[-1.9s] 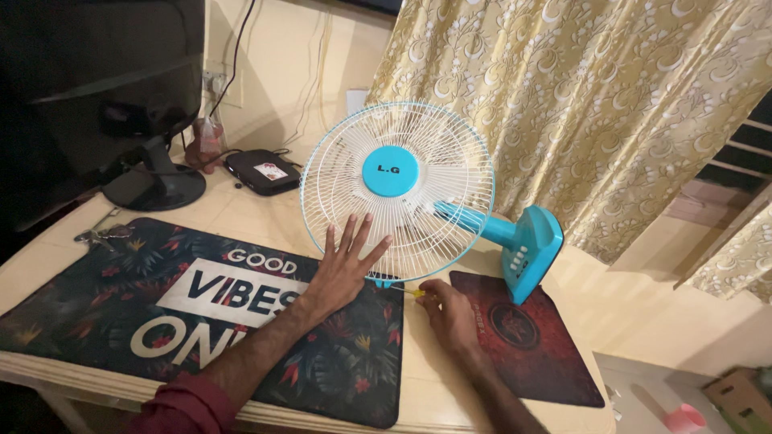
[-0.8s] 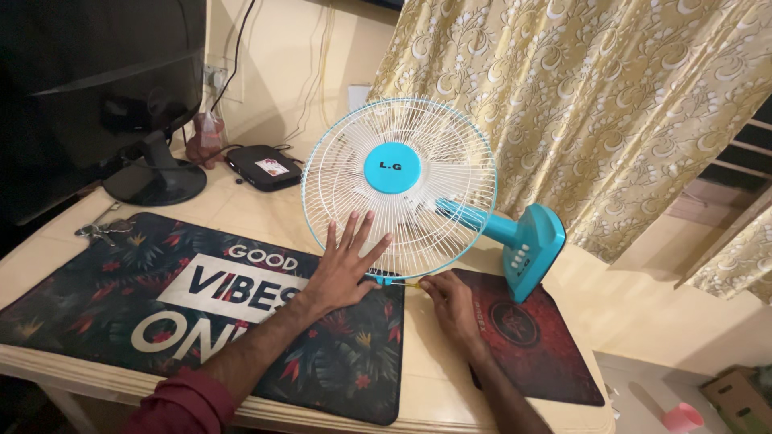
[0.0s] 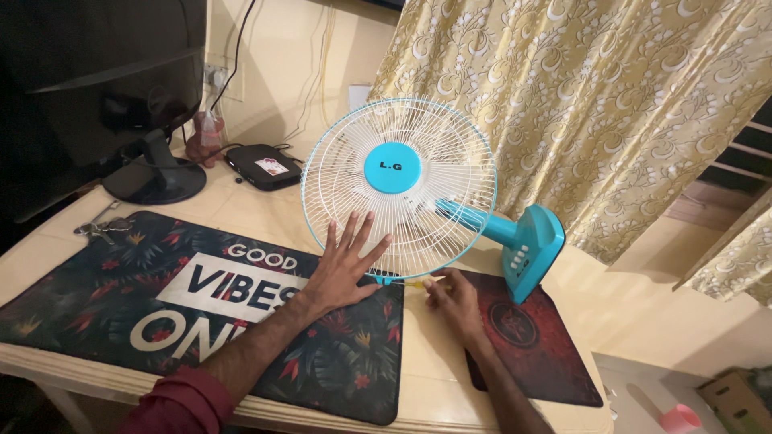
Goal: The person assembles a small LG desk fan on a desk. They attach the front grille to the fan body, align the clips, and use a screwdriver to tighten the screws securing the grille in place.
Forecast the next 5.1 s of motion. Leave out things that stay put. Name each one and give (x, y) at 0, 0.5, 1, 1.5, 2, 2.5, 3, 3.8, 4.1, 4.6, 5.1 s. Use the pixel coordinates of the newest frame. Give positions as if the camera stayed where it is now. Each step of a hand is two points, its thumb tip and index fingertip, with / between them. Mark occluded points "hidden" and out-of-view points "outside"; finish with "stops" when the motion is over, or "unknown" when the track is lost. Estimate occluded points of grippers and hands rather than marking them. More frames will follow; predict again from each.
right hand: (429, 284)/(434, 280) (431, 284)/(439, 284) (440, 278)/(435, 278) (434, 279)/(438, 287) (431, 292)/(441, 285) (427, 288)/(435, 307) (429, 284)/(438, 285) (433, 284)/(429, 279) (433, 284)/(429, 279) (434, 278)/(435, 294) (430, 283)/(431, 278)

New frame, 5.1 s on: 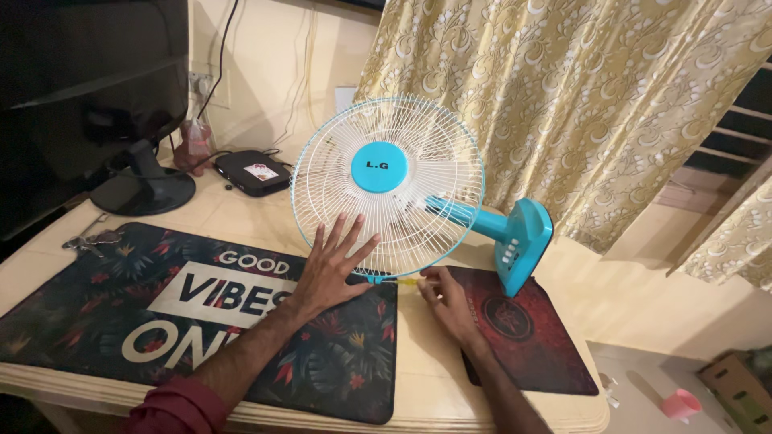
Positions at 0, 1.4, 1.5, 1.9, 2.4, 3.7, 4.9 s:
right hand: (423, 281)/(424, 275) (418, 275)/(433, 300) (418, 279)/(431, 292) (421, 292)/(432, 285) (424, 276)/(432, 294) (411, 294)/(419, 287) (416, 285)/(420, 282)

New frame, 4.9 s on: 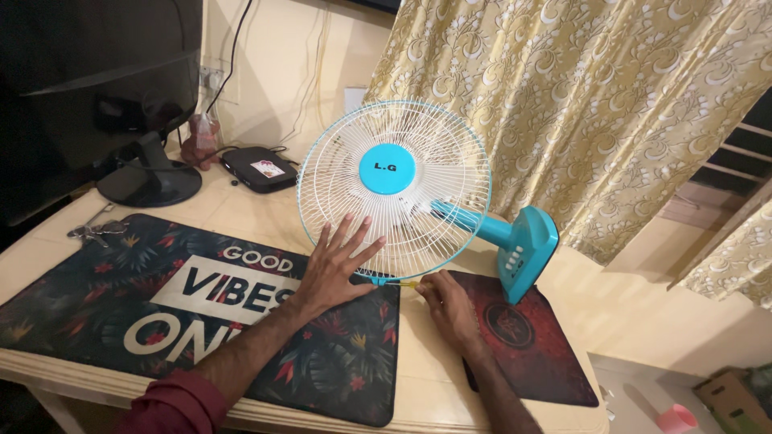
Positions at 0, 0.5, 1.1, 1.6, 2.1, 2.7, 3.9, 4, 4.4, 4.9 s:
right hand: (420, 287)/(423, 284) (417, 290)/(424, 301) (410, 287)/(417, 286) (405, 297)/(420, 287) (410, 288)/(415, 283) (409, 292)/(418, 284) (410, 288)/(417, 287) (407, 287)/(417, 291) (404, 292)/(418, 287) (409, 286)/(421, 288)

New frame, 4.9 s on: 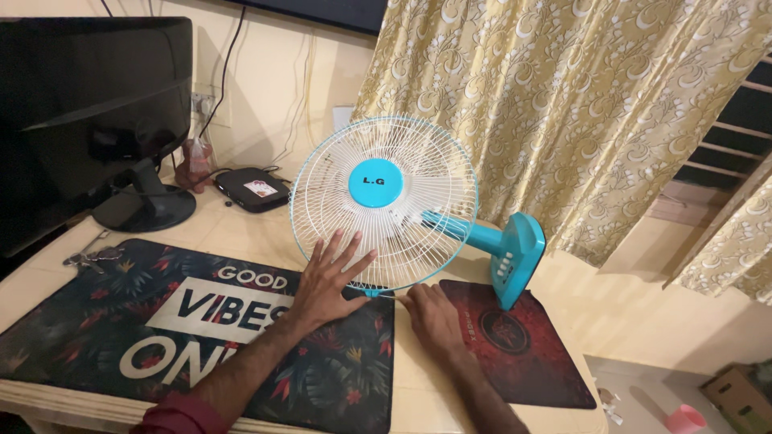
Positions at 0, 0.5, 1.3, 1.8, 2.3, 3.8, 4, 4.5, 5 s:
yellow-handled screwdriver: (404, 299) (460, 281) (473, 263) (470, 310) (464, 325) stops
left hand: (365, 300)/(373, 251) (305, 245)/(296, 239) (322, 247)/(308, 238) (321, 246)/(309, 236) (323, 247)/(309, 237) (322, 253)/(310, 263) (321, 252)/(311, 264) (336, 261)/(306, 253) (336, 262)/(305, 255)
right hand: (402, 299)/(413, 300) (435, 273)/(449, 275) (466, 265)/(467, 265) (466, 314)/(474, 310) (447, 264)/(450, 245) (459, 238)/(446, 232) (476, 226)/(455, 226) (466, 228)/(441, 228) (467, 230)/(445, 227)

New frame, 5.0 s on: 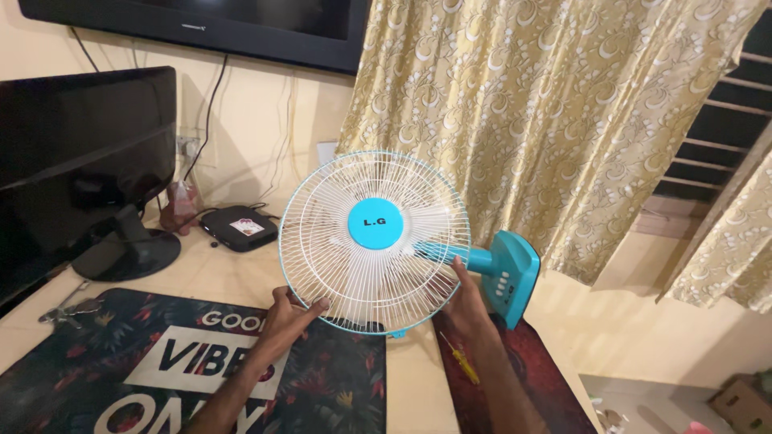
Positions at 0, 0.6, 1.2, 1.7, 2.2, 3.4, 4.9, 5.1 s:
yellow-handled screwdriver: (461, 360) (461, 360) (461, 360) (461, 360) (461, 360) (461, 360) (422, 341) (420, 333)
left hand: (326, 303)/(294, 296) (319, 297)/(292, 292) (315, 295)/(294, 291) (318, 297)/(293, 294) (315, 299)/(296, 300) (297, 285)/(292, 303) stops
right hand: (457, 262)/(435, 260) (456, 269)/(436, 270) (473, 255)/(476, 236) (470, 290)/(472, 260) (467, 288)/(471, 257) (468, 276)/(467, 257) (422, 338)/(424, 335) (417, 335)/(418, 329)

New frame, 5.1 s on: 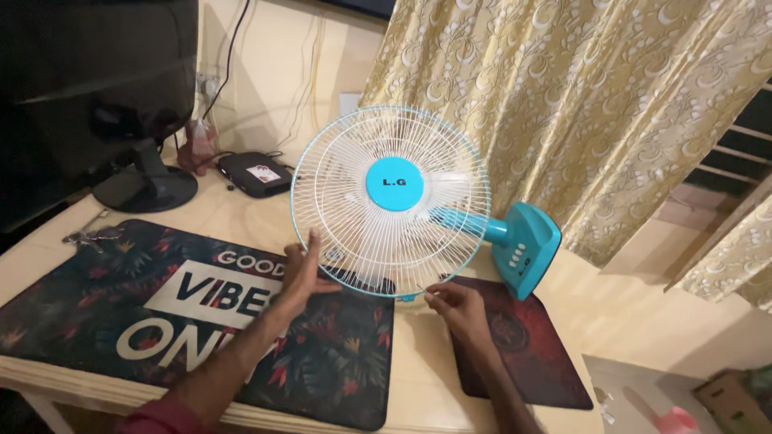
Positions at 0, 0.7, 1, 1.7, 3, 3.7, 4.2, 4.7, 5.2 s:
yellow-handled screwdriver: (432, 297) (433, 316) (424, 309) stops
left hand: (316, 233)/(314, 249) (346, 267)/(344, 267) (335, 263)/(331, 271) (375, 300)/(380, 305) (379, 308)/(384, 303) (379, 301)/(383, 306) stops
right hand: (428, 298)/(429, 293) (431, 319)/(429, 310) (420, 315)/(414, 305) (415, 313)/(414, 307) (420, 315)/(424, 305) (420, 308)/(421, 302) (417, 312)/(420, 298) (420, 313)/(423, 308) (417, 314)/(425, 304)

